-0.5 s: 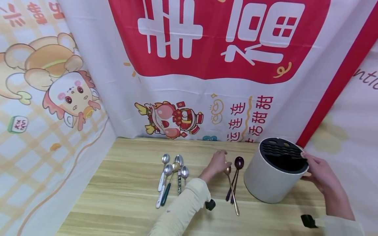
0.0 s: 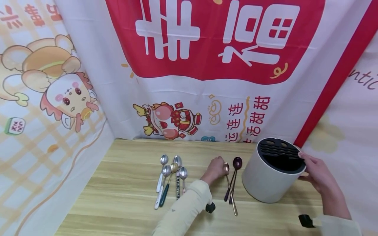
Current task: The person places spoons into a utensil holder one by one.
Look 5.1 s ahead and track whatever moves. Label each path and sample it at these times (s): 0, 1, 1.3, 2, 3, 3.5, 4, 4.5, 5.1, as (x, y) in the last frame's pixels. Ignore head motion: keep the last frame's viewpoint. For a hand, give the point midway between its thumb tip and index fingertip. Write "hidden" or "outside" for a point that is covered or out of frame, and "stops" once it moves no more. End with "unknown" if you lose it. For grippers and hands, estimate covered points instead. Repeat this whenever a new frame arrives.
long gold spoon: (230, 188) (221, 181) (220, 177) (235, 170) (272, 153) (279, 144) (286, 143) (290, 152) (292, 155)
left hand: (222, 169) (222, 156) (222, 150) (238, 140) (270, 120) (277, 116) (286, 119) (290, 138) (287, 150)

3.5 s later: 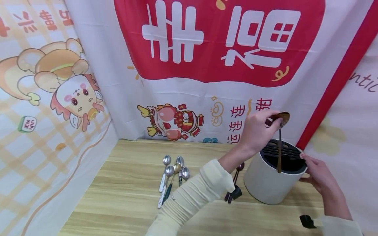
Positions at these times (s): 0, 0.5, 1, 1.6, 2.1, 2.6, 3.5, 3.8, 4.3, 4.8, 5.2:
long gold spoon: (280, 143) (288, 143) (291, 152) (294, 156) (287, 157) stops
left hand: (279, 117) (287, 120) (292, 139) (289, 150) (285, 149) (260, 143) (236, 166) (233, 174) (230, 179) (228, 180) (224, 180)

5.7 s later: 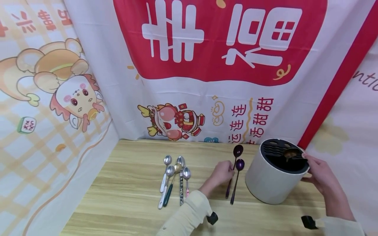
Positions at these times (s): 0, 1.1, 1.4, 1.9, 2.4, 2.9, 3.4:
long dark purple spoon: (233, 170) (248, 162) (254, 157) (265, 152) (274, 146) (286, 145) (297, 143)
left hand: (230, 171) (242, 157) (247, 154) (258, 147) (272, 143) (283, 141) (293, 141)

